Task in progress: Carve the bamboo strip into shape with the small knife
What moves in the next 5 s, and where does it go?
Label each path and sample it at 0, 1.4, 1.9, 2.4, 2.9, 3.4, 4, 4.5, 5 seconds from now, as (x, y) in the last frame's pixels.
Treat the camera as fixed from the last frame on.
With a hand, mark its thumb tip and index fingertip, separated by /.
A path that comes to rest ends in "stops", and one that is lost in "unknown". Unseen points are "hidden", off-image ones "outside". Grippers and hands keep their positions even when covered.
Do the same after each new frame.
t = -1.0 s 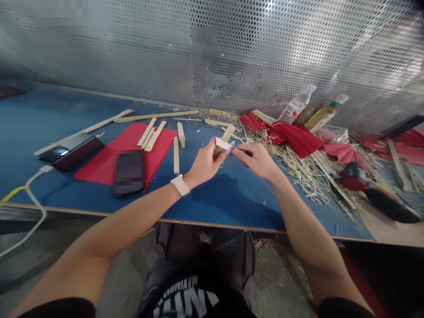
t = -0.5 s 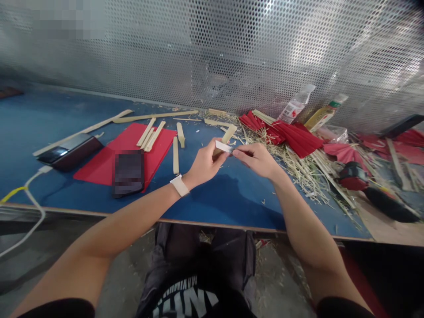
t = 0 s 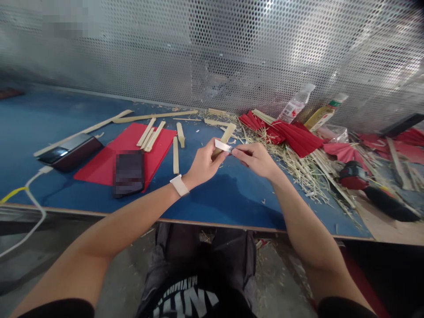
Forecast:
left hand: (231, 150)/(222, 151) (227, 149)/(219, 149) (230, 149)/(219, 149) (232, 147)/(214, 154) (229, 150)/(223, 150) (226, 150)/(218, 152) (227, 144)/(207, 155) (229, 150)/(221, 151) (228, 144)/(208, 154)
right hand: (228, 150)/(243, 162) (227, 146)/(238, 160) (227, 145)/(239, 161) (231, 142)/(238, 156) (228, 147)/(240, 161) (226, 146)/(234, 160) (228, 142)/(230, 156) (230, 146)/(239, 159) (227, 144)/(232, 159)

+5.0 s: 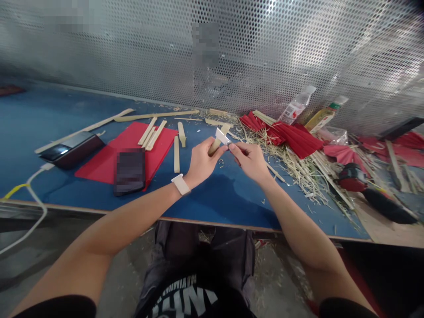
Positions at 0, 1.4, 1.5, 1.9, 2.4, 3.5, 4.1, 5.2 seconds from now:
left hand: (229, 144)/(209, 154) (229, 152)/(222, 153) (229, 153)/(222, 154) (227, 150)/(217, 156) (230, 151)/(220, 154) (227, 147)/(210, 156) (230, 149)/(217, 154) (226, 152)/(215, 158)

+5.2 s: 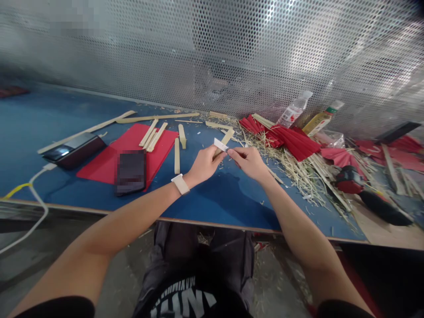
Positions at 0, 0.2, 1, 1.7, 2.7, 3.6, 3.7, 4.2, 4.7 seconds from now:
left hand: (225, 154)/(215, 159) (225, 152)/(212, 158) (229, 147)/(207, 159) (232, 154)/(232, 154) (227, 148)/(211, 158) (234, 155)/(232, 155) (233, 155)/(233, 157) (229, 153)/(232, 155) (229, 156)/(220, 161)
right hand: (226, 149)/(234, 163) (226, 147)/(231, 162) (228, 143)/(230, 160) (228, 153)/(241, 165) (228, 144)/(228, 157) (228, 152)/(242, 164) (228, 152)/(242, 165) (228, 150)/(241, 165) (227, 150)/(238, 165)

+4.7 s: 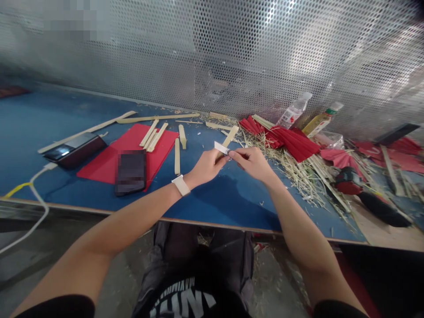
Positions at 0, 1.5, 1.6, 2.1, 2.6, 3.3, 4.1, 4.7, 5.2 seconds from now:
right hand: (227, 151)/(238, 165) (230, 147)/(238, 161) (228, 150)/(238, 163) (227, 151)/(239, 165) (225, 147)/(233, 164) (230, 143)/(233, 161) (229, 149)/(237, 162) (226, 148)/(233, 164) (226, 144)/(233, 163)

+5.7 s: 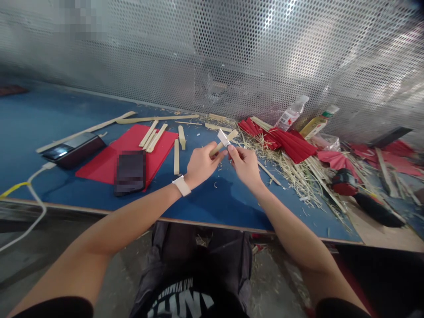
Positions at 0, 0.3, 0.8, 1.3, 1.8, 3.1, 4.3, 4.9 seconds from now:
small knife with red handle: (229, 145) (230, 144) (240, 138) (230, 151) stops
left hand: (228, 150)/(213, 158) (229, 148)/(211, 158) (225, 145)/(216, 154) (225, 151)/(221, 159) (228, 156)/(223, 163) (226, 155)/(219, 158) (226, 155)/(218, 159) (229, 156)/(234, 151)
right hand: (228, 143)/(230, 162) (229, 143)/(228, 160) (241, 137)/(235, 153) (227, 149)/(232, 163) (227, 152)/(241, 165) (225, 147)/(233, 163) stops

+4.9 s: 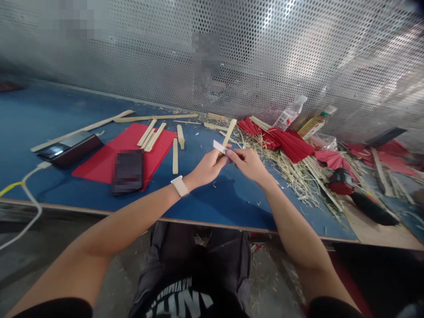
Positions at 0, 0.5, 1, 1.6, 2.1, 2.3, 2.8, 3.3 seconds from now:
small knife with red handle: (227, 151) (227, 151) (228, 145) (229, 149) (260, 130) (240, 155) (242, 147) (240, 151)
short flat bamboo strip: (227, 139) (228, 141) (225, 141) (226, 140) (222, 138) (210, 148) (213, 150) (211, 152)
left hand: (228, 156)/(233, 150) (226, 155)/(223, 161) (226, 151)/(212, 160) (225, 152)/(219, 158) (222, 146)/(223, 150) (218, 144)/(219, 145) (214, 134)/(219, 144) (216, 128)/(213, 133)
right hand: (225, 149)/(232, 165) (225, 147)/(232, 164) (228, 142)/(232, 161) (228, 147)/(232, 162) (253, 135)/(248, 137) (242, 155)/(240, 151) (240, 149)/(238, 142) (237, 153)/(236, 145)

